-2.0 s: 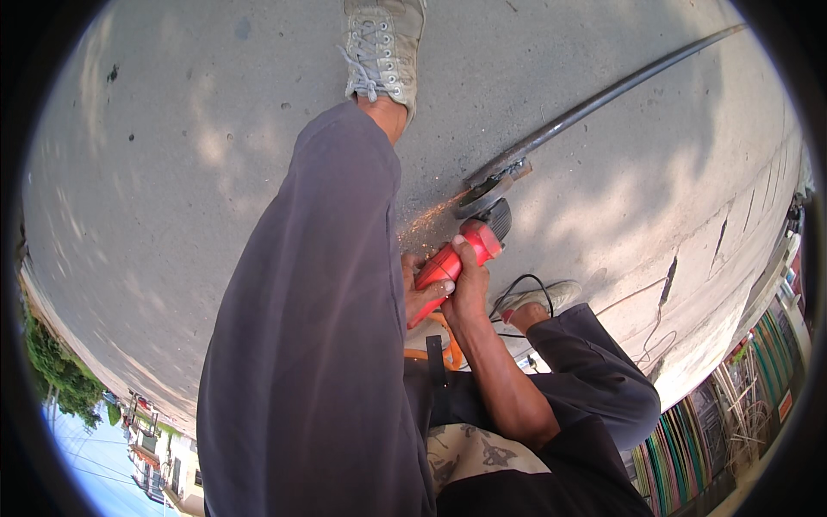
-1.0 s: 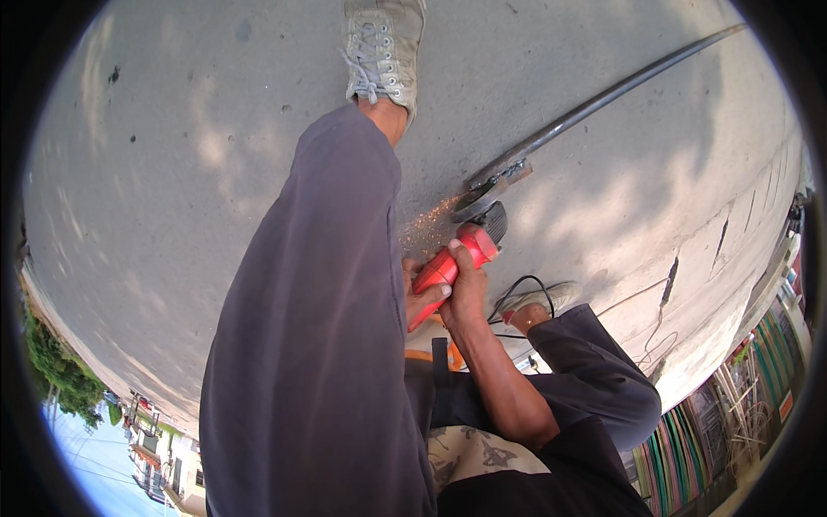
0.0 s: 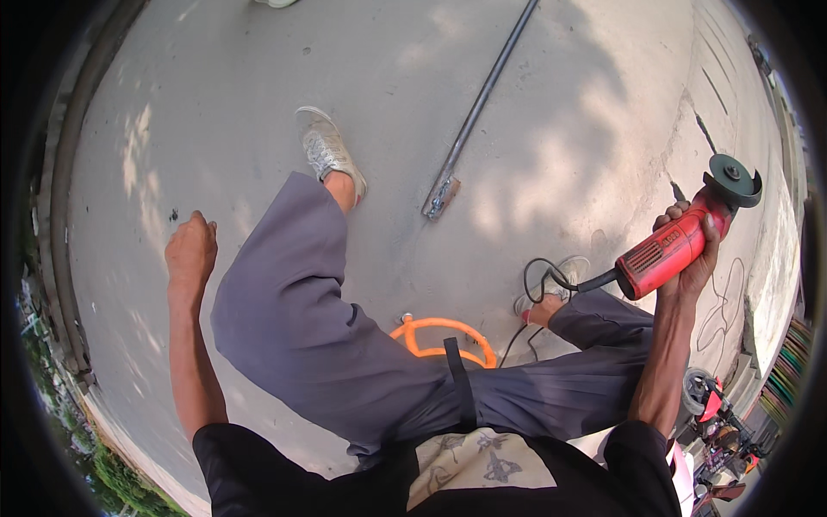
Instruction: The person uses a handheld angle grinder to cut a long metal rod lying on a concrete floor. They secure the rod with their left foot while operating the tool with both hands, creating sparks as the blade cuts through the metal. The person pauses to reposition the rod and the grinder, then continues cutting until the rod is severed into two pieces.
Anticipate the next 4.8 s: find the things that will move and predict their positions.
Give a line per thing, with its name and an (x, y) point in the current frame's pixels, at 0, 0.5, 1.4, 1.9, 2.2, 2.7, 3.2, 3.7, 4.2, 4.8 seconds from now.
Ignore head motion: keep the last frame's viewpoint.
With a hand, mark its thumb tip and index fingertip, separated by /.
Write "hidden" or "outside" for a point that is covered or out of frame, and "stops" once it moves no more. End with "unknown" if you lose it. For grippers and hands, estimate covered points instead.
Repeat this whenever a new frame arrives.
red angle grinder: (678, 242) (714, 302) (711, 308) (715, 288) (715, 275) (713, 263) (700, 260) (705, 301) (701, 378) (662, 430)
long metal rod: (486, 90) (486, 90) (509, 72) (525, 104) (525, 104) (525, 104) (525, 104) (525, 104) (495, 116) (473, 123)
short rusty pipe piece: (445, 195) (445, 195) (439, 207) (426, 178) stops
left hand: (218, 225)/(205, 234) (464, 143)/(440, 132) (496, 79)/(464, 55) (512, 36)/(468, 15) (587, 57)/(526, 24) (411, 177)/(374, 185) (445, 273)/(402, 272) (467, 175)/(419, 175) (491, 155)/(464, 152) (469, 147)/(447, 148)
right hand: (706, 221)/(689, 203) (740, 291)/(729, 272) (742, 292)/(731, 261) (748, 268)/(740, 234) (750, 266)/(739, 236) (744, 248)/(733, 226) (738, 250)/(729, 234) (739, 288)/(730, 262) (728, 354)/(721, 331) (692, 405)/(685, 386)

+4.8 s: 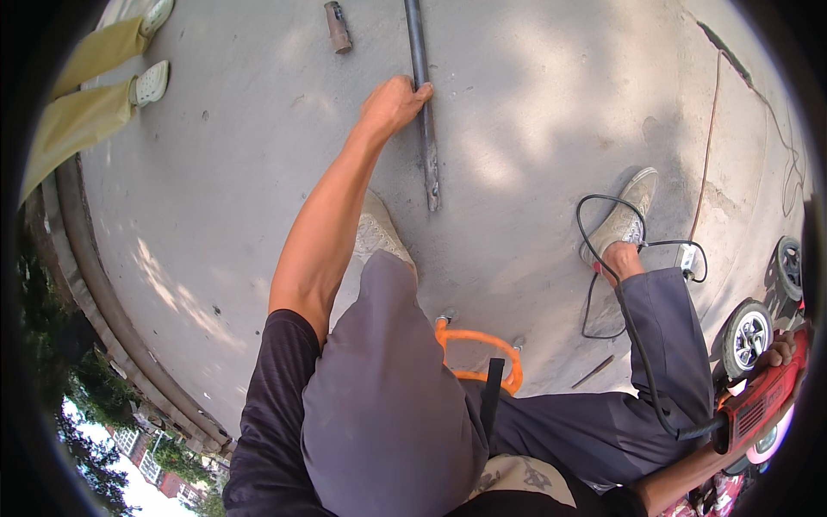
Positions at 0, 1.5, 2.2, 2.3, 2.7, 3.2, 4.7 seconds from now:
red angle grinder: (765, 398) (774, 400) (779, 386) (781, 386) (784, 378) (785, 381) (603, 296)
long metal rod: (419, 58) (418, 76) (412, 76) (412, 76) (410, 76) (423, 78) (413, 39)
left hand: (432, 88)/(410, 104) (430, 85)/(411, 105) (421, 85)/(414, 99) (421, 85)/(415, 98) (423, 84)/(416, 99) (448, 88)/(424, 105) (408, 325)/(400, 313)

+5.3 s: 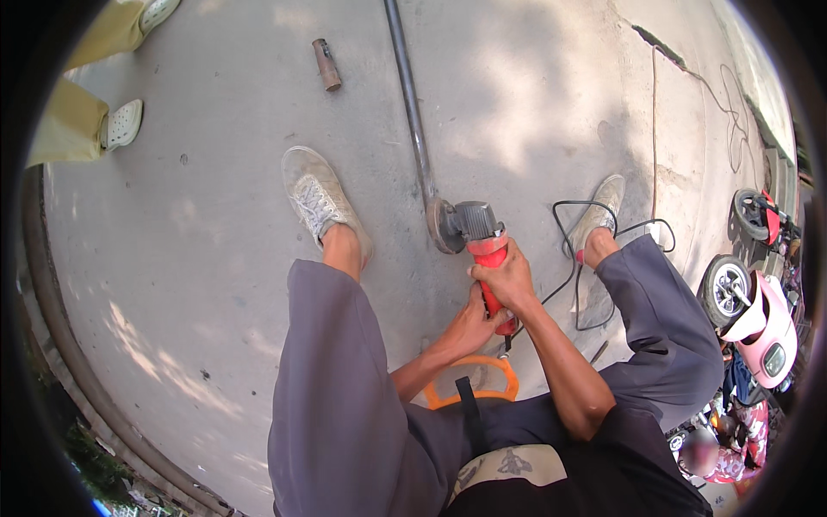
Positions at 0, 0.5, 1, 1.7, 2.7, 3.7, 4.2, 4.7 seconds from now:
red angle grinder: (485, 249) (470, 250) (453, 261) (470, 271) (470, 282) (466, 279) (529, 266) (530, 291)
orange metal-frame stool: (472, 380) (472, 380) (472, 380) (472, 380) (472, 380) (472, 380) (408, 374) (405, 354)
left hand: (510, 311)/(486, 286) (482, 321)/(459, 284) (461, 341)/(437, 292) (468, 351)/(443, 308) (480, 342)/(463, 313) (471, 338)/(454, 306) (404, 375)/(407, 347) (370, 352)/(381, 339)
right hand: (474, 269)/(493, 251) (450, 265)/(472, 258) (434, 273)/(461, 267) (447, 281)/(474, 272) (455, 297)/(477, 282) (451, 291)/(473, 278) (511, 259)/(521, 258) (512, 286)/(528, 283)

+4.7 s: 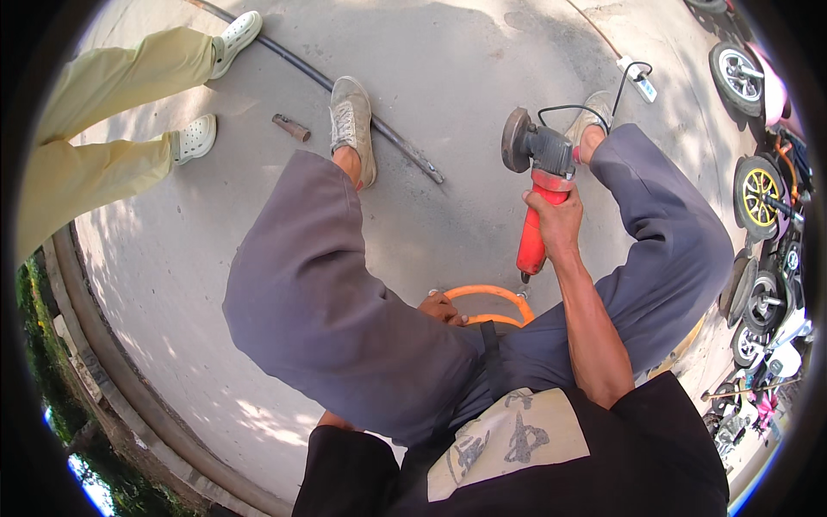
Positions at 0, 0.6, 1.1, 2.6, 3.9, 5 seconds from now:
red angle grinder: (548, 191) (529, 215) (517, 235) (454, 232) stops
orange metal-frame stool: (483, 308) (454, 314) (410, 292) (387, 277) stops
left hand: (460, 323)/(466, 308) (435, 340)/(440, 331) (433, 304)/(435, 297) (453, 244)/(454, 248) (458, 239)/(458, 246) (456, 241)/(451, 249)
right hand: (527, 196)/(544, 186) (513, 224)/(534, 217) (494, 235)/(512, 235) (444, 245)/(473, 235) stops

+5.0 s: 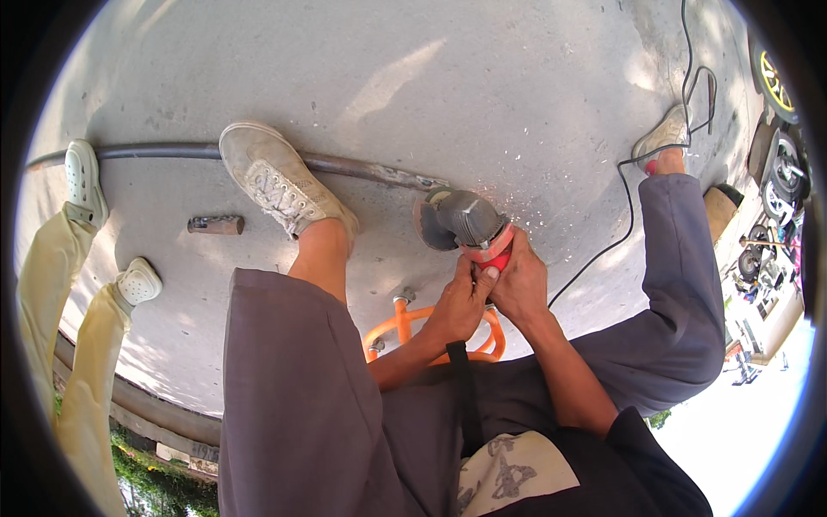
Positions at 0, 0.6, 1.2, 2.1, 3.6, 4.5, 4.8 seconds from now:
red angle grinder: (481, 238) (485, 239) (492, 235) (492, 221) (489, 217) (493, 217) (496, 217)
left hand: (494, 264)/(485, 252) (497, 265)/(480, 252) (497, 270)/(480, 258) (589, 418)/(619, 433) (572, 437)/outside (527, 310)/(503, 290) (517, 262)/(499, 268)
right hand: (477, 261)/(506, 233) (477, 260)/(503, 235) (478, 258)/(500, 237) (499, 251)/(517, 224) (498, 247)/(516, 215) stops

